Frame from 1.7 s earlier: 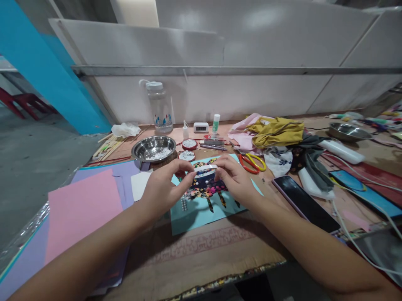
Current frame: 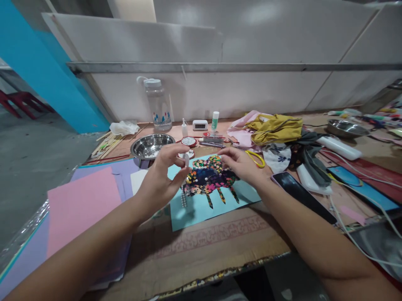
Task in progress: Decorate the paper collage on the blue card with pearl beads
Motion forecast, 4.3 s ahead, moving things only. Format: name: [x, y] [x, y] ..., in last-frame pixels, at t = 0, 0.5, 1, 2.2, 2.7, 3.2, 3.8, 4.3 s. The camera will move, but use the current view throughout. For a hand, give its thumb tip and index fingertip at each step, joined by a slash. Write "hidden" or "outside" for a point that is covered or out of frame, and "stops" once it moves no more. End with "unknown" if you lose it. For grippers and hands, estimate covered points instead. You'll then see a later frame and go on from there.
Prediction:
white tape roll: [186, 161] [185, 157] [180, 153] [180, 149] [181, 151] [166, 150] [191, 166] [224, 150]
red and yellow scissors: [254, 156] [244, 158] [245, 151] [218, 172] [220, 173] [244, 152] hidden hidden
left hand: [189, 170]/[187, 152] [185, 165]/[182, 139] [183, 162]/[180, 137] [185, 166]/[180, 135] [186, 167]/[181, 134] [175, 157]/[167, 126] [194, 175]/[184, 137] [184, 166]/[175, 131]
right hand: [222, 157]/[218, 156] [248, 162]/[244, 152] [240, 160]/[241, 145] [220, 177]/[214, 164] [222, 172]/[216, 162] [241, 154]/[243, 146] [231, 154]/[229, 143] [234, 150]/[228, 148]

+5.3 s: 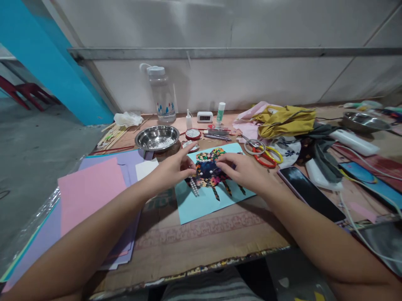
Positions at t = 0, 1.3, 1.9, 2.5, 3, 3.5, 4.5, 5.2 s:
short strip of white tape: [196, 145] [203, 178] [201, 182] [196, 170] [202, 175] [203, 186] stops
left hand: [196, 172]/[197, 142] [195, 193]/[194, 168] [200, 180]/[197, 186] [194, 168]/[195, 177] [197, 186]/[196, 168] [201, 198]/[194, 182] [198, 187]/[197, 185] [200, 189]/[199, 187]
right hand: [220, 162]/[218, 164] [205, 170]/[210, 169] [203, 172]/[203, 177] [198, 181]/[198, 173] [209, 182]/[208, 183] [207, 191]/[210, 194] [207, 202]/[208, 203] [205, 204]/[208, 206]

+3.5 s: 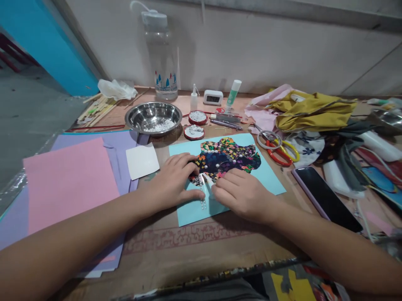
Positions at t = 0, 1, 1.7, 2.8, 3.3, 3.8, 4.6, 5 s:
short strip of white tape: [208, 184] [207, 185] [207, 186] [206, 188] [206, 193] [206, 195] stops
left hand: [205, 197]/[197, 177] [202, 184]/[200, 180] [204, 187]/[202, 183] [203, 184]/[203, 182] [203, 184]/[203, 182] [203, 184]/[202, 182] [204, 184]/[202, 181] [205, 206]/[207, 178]
right hand: [216, 192]/[217, 195] [212, 203]/[213, 204] [210, 205]/[213, 208] [208, 207]/[209, 208] [211, 212]/[214, 216] [213, 213]/[219, 216] unknown

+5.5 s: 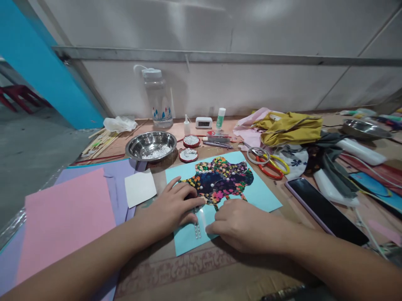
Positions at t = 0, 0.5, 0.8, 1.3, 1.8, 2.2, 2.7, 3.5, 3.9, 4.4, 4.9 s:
short strip of white tape: [202, 219] [202, 219] [202, 219] [204, 211] [203, 210] [203, 210] [203, 210] [203, 210] [203, 210] [201, 192] [186, 192]
strip of pearl beads: [197, 229] [197, 229] [197, 229] [199, 218] [202, 218] [202, 218] [202, 218] [202, 218] [202, 218] [200, 198] [185, 194]
steel bowl with white scraps: [151, 146] [151, 146] [151, 146] [150, 146] [159, 140] stops
thin wooden stick: hidden hidden hidden hidden hidden hidden [91, 131] [195, 162] hidden hidden hidden
left hand: [199, 223]/[205, 203] [198, 229]/[201, 206] [198, 219]/[195, 215] [196, 208]/[198, 206] [138, 141]/[139, 148] [124, 144]/[119, 139] [131, 135]/[127, 131] [195, 175]/[195, 175] [195, 223]/[196, 204] [193, 194]/[191, 196] [189, 180]/[184, 184]
right hand: [218, 233]/[216, 235] [217, 235]/[219, 235] [218, 238]/[217, 239] [167, 158]/[166, 155] [176, 155]/[170, 152] [220, 182]/[210, 179] [227, 183]/[219, 180] [201, 163]/[197, 165] [200, 170]/[195, 171] [195, 178]/[192, 181] [188, 188]/[193, 192]

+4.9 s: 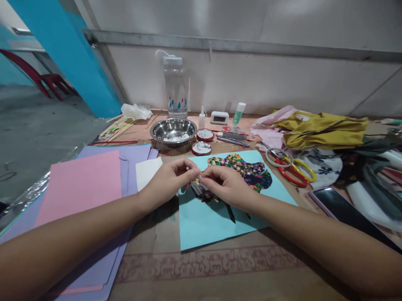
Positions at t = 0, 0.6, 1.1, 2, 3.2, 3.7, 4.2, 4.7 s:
short strip of white tape: [197, 186] [199, 180] [195, 191] hidden [191, 196] [190, 197] [191, 194] hidden
strip of pearl beads: [195, 188] [192, 185] [198, 175] [204, 186] [199, 177] [197, 177] [198, 173] [199, 172]
thin wooden stick: hidden hidden [205, 171] [208, 181] [204, 173] [202, 176] [205, 171] hidden
left hand: [203, 171]/[197, 176] [199, 169]/[194, 174] [203, 175]/[199, 180] [207, 186]/[208, 191] [199, 179]/[201, 180] [202, 178]/[201, 180] [203, 175]/[200, 180] [203, 175]/[205, 171]
right hand: [200, 181]/[205, 186] [201, 189]/[204, 190] [210, 171]/[208, 172] [205, 181]/[203, 177] [209, 178]/[206, 179] [209, 179]/[206, 179] [211, 173]/[209, 175] [219, 171]/[202, 166]

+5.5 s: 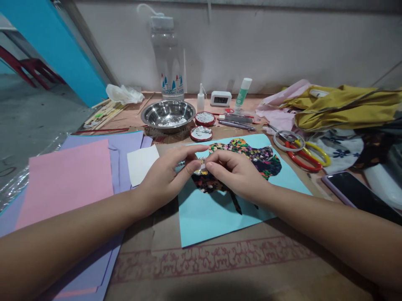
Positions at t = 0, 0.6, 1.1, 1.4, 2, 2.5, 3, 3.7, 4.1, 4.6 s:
short strip of white tape: hidden hidden hidden hidden hidden hidden [215, 157] [209, 180] [209, 204] [204, 206]
strip of pearl beads: [202, 167] [203, 167] [202, 169] [202, 170] [202, 168] [203, 166] [215, 173] [197, 189] [200, 206] [195, 204]
left hand: [198, 162]/[206, 150] [200, 164]/[199, 165] [199, 165]/[200, 165] [201, 165]/[200, 164] [199, 167]/[201, 165] [202, 167]/[200, 166] [213, 224]/[218, 245] [207, 177]/[201, 181] [212, 194]/[202, 196] [207, 191]/[198, 193]
right hand: [207, 166]/[206, 173] [207, 168]/[202, 173] [205, 170]/[200, 173] [205, 169]/[200, 173] [206, 169]/[202, 173] [207, 168]/[204, 172] [219, 149]/[217, 154] [213, 160]/[212, 165] [238, 143]/[234, 136] [230, 138]/[227, 131]

